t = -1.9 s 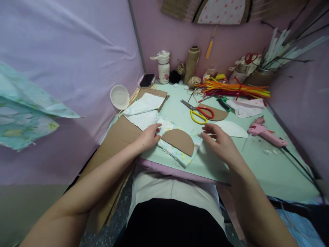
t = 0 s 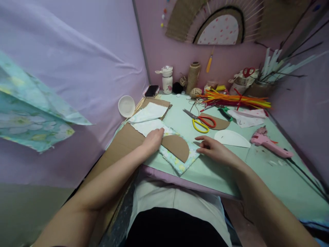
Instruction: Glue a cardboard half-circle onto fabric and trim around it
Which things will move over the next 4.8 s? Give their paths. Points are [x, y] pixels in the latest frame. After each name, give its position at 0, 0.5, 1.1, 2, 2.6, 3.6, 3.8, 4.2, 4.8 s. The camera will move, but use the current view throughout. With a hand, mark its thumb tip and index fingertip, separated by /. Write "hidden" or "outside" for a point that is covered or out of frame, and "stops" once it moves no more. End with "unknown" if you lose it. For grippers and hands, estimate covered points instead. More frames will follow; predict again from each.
brown cardboard half-circle: [176, 146] [186, 147] [182, 148] [187, 150] [188, 151] [200, 153] [198, 152] [195, 151] [190, 148]
pale floral fabric: [160, 131] [162, 133] [162, 133] [163, 133] [166, 134] stops
left hand: [159, 136]/[163, 136] [166, 141]/[170, 136] [162, 138]/[166, 135] [173, 145]/[168, 137] [164, 134]/[167, 129] [189, 156]/[199, 144] [188, 155]/[199, 144] [184, 149]/[193, 133] [173, 150]/[177, 147]
right hand: [197, 148]/[194, 141] [193, 153]/[194, 140] [186, 156]/[189, 141] [210, 148]/[212, 143] [208, 146]/[210, 150] [206, 168]/[215, 146] [205, 168]/[214, 146] [207, 167]/[216, 146] [193, 157]/[196, 143]

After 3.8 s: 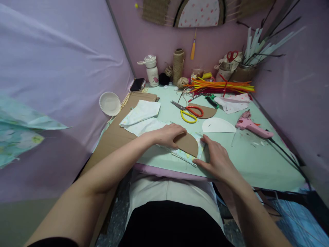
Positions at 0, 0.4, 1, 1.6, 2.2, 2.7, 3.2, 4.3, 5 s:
brown cardboard half-circle: [187, 143] [184, 142] [179, 140] [179, 140] [182, 142] [186, 144] [186, 144] [196, 138] [194, 138]
pale floral fabric: [156, 128] [156, 128] [155, 128] [156, 129] [157, 129] [160, 131] [160, 131] [166, 134] [165, 134]
left hand: [177, 147]/[187, 136] [172, 142]/[180, 125] [162, 145]/[165, 141] [158, 143]/[159, 138] [158, 145]/[164, 142] [168, 142]/[170, 142] [176, 146]/[174, 131] [183, 155]/[183, 138] [168, 160]/[169, 144]
right hand: [194, 158]/[201, 135] [195, 156]/[203, 135] [182, 149]/[184, 134] [184, 149]/[185, 135] [196, 165]/[194, 159] [207, 159]/[203, 155] [190, 155]/[197, 135] [216, 141]/[217, 132] [193, 114]/[193, 113]

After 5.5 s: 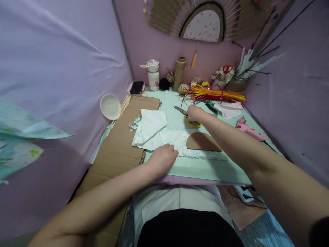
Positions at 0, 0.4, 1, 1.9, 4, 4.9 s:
red and yellow handled scissors: [189, 117] [194, 135] [210, 193] [191, 178] [192, 189] [189, 181]

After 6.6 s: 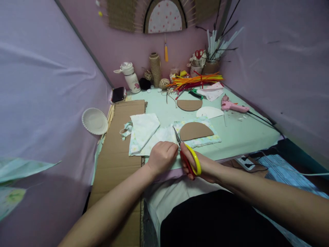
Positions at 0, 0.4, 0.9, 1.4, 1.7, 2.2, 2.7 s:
red and yellow handled scissors: [185, 150] [185, 151] [185, 148] [184, 145] [182, 143] stops
left hand: [176, 148]/[175, 152] [175, 148]/[174, 151] [171, 124]/[169, 121] [173, 130]/[167, 129] [173, 130]/[167, 130] [175, 134]/[168, 134] [173, 136]/[167, 138]
right hand: [176, 142]/[183, 160] [177, 143]/[185, 163] [178, 141]/[182, 158] [177, 137]/[182, 156] [176, 135]/[182, 154] [173, 135]/[181, 151] [174, 134]/[182, 151]

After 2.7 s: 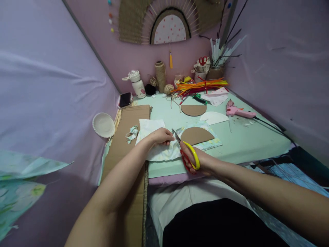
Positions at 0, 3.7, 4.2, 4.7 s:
pale floral fabric: [171, 143] [196, 151] stops
red and yellow handled scissors: [185, 148] hidden [202, 119] [202, 119]
left hand: [176, 141]/[171, 142] [143, 96]/[133, 93] [144, 86]/[131, 83] [144, 83]/[134, 77]

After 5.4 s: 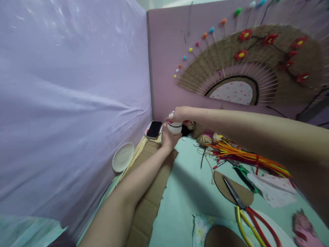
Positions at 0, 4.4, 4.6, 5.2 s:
pale floral fabric: [207, 229] [207, 229] [207, 229] [198, 224]
red and yellow handled scissors: [246, 213] [246, 213] [246, 213] [241, 204]
white flip-lid bottle: [174, 126] [180, 127] [182, 133] [182, 133]
left hand: [182, 134]/[171, 123] [180, 138]/[177, 128] [205, 203]/[200, 185] [194, 215]/[191, 213]
right hand: [164, 121]/[171, 118] outside outside [256, 228]/[257, 220]

